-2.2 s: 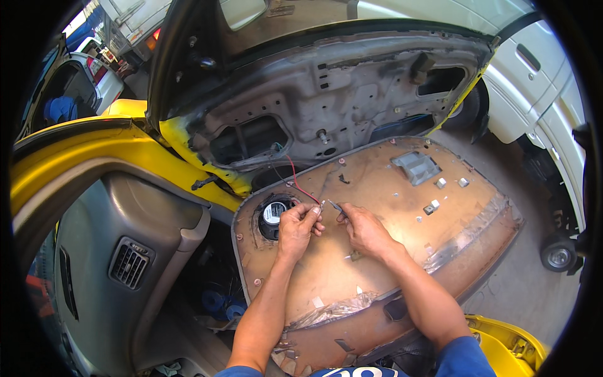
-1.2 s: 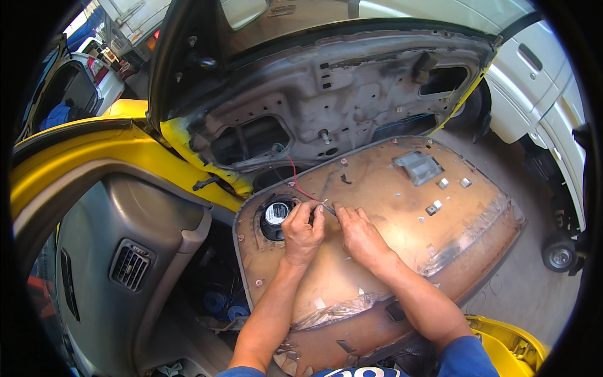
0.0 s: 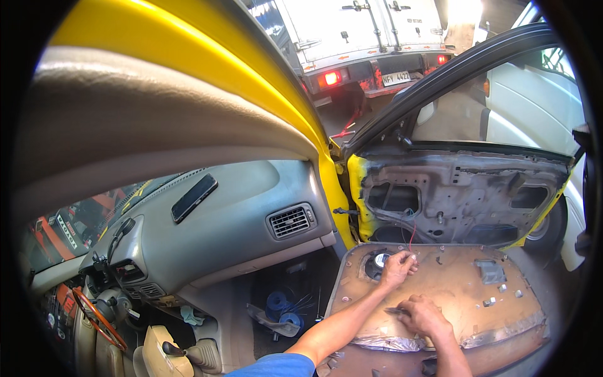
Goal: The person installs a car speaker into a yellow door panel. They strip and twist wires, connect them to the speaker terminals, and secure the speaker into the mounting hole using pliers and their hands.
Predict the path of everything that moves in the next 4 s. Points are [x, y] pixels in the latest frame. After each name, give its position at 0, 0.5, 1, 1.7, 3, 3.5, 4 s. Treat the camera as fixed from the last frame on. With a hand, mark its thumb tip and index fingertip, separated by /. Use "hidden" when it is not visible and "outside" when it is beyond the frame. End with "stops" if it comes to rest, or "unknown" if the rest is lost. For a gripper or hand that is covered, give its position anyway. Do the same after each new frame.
left hand: [412, 258]/[416, 257] [417, 266]/[419, 261] [416, 271]/[414, 272] [416, 273]/[417, 272] [413, 274]/[414, 272] [422, 279]/[424, 273] [424, 278]/[422, 277]
right hand: [400, 318]/[400, 310] [411, 298]/[412, 296] [431, 268]/[427, 273] [434, 268]/[431, 270] [428, 279]/[430, 271] [431, 278]/[430, 275] [432, 279]/[431, 278]

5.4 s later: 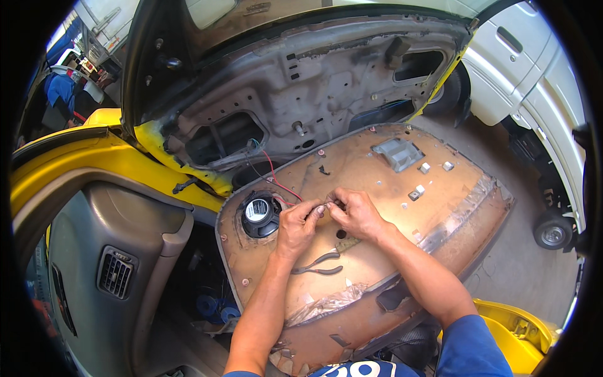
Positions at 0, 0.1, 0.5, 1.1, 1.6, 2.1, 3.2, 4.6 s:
left hand: [322, 208]/[322, 203] [320, 208]/[320, 203] [314, 206]/[312, 202] [309, 211]/[304, 201] [311, 208]/[302, 201] [313, 211]/[311, 204] [311, 208]/[311, 199] [240, 201]/[236, 191]
right hand: [330, 206]/[332, 202] [330, 206]/[332, 203] [332, 200]/[329, 191] [317, 218]/[320, 210] [328, 217]/[330, 207] [330, 212]/[330, 203] [332, 202]/[327, 192] [295, 199]/[292, 199]

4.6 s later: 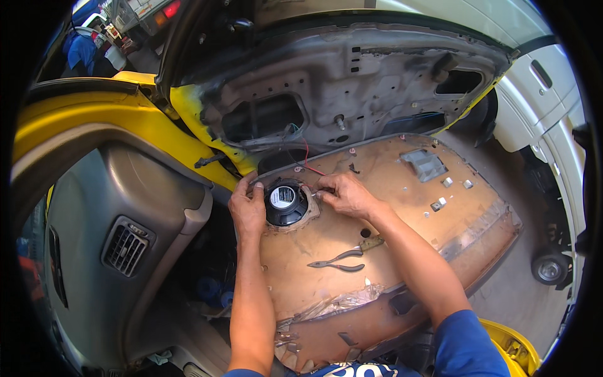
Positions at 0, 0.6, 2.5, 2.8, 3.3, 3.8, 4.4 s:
red and black speaker wires: [307, 166] [315, 155] stops
left hand: [265, 186]/[261, 174] [277, 193]/[271, 186] [297, 210]/[276, 171] [298, 209]/[279, 174] [298, 207]/[282, 177] [297, 206]/[276, 172] [299, 207]/[284, 178]
right hand: [323, 192]/[319, 191] [311, 189]/[305, 185] [313, 192]/[307, 191] [319, 189]/[310, 186] [311, 189]/[308, 188] [312, 195]/[308, 192] [315, 193]/[306, 186]

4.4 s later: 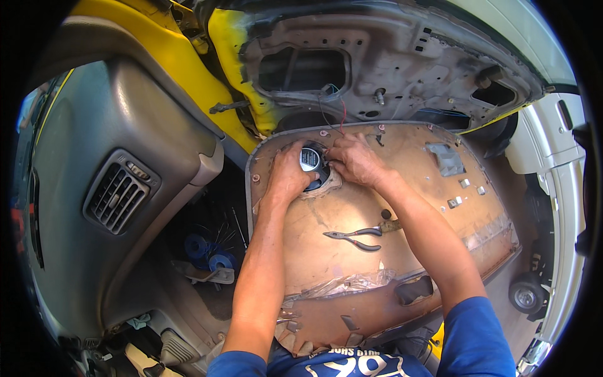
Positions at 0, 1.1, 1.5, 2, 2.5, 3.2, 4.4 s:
left hand: [315, 177]/[304, 143] [322, 171]/[313, 147] [325, 170]/[313, 150] [324, 170]/[313, 148] [323, 170]/[315, 145] [322, 168]/[312, 148] [321, 170]/[314, 151]

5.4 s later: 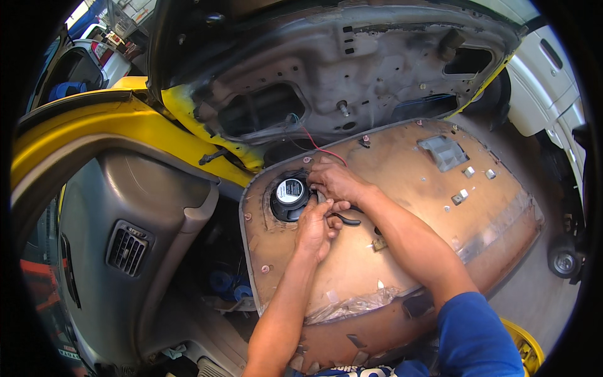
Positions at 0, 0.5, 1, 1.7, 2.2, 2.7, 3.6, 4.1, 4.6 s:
black-handled needle-nose pliers: [335, 213] [331, 203] [328, 203] [328, 204] [338, 203] [334, 208] [334, 208] [334, 208] [336, 203]
left hand: [331, 199]/[331, 193] [333, 186]/[332, 185] [331, 182]/[322, 188] [335, 185]/[323, 189] [349, 197]/[336, 190] [305, 195]/[302, 192] [305, 186]/[304, 180] [281, 174]/[276, 171] [295, 178]/[291, 173]
right hand: [314, 189]/[311, 185] [321, 187]/[316, 182] [324, 188]/[315, 182] [323, 189]/[317, 184] [322, 184]/[315, 178] [319, 173]/[318, 174] [324, 177]/[321, 174] [324, 184]/[319, 176] [342, 204]/[349, 193]

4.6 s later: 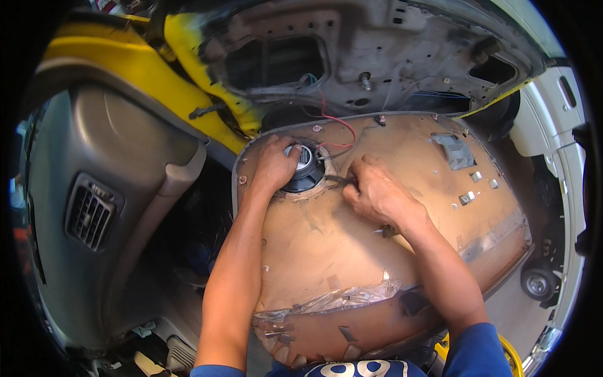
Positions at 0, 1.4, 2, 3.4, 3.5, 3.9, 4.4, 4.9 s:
black-handled needle-nose pliers: [343, 181] [341, 171] [337, 167] [348, 218] [348, 218] [349, 196] [346, 200] [359, 278]
red and black speaker wires: [342, 123] [342, 123] [342, 123] [335, 119] [333, 116] [327, 118] [315, 115] [319, 118]
left hand: [298, 147]/[293, 142] [316, 146]/[304, 138] [316, 147]/[304, 138] [300, 147]/[295, 143] [298, 148]/[294, 143] [344, 209]/[344, 184] [357, 221]/[344, 195] [366, 303]/[374, 287]
right hand: [350, 183]/[357, 173] [346, 187]/[352, 185] [336, 178]/[349, 178] [332, 167]/[328, 157] [324, 157]/[319, 145] [328, 162]/[321, 155] [322, 147]/[318, 143] [327, 150]/[319, 143]

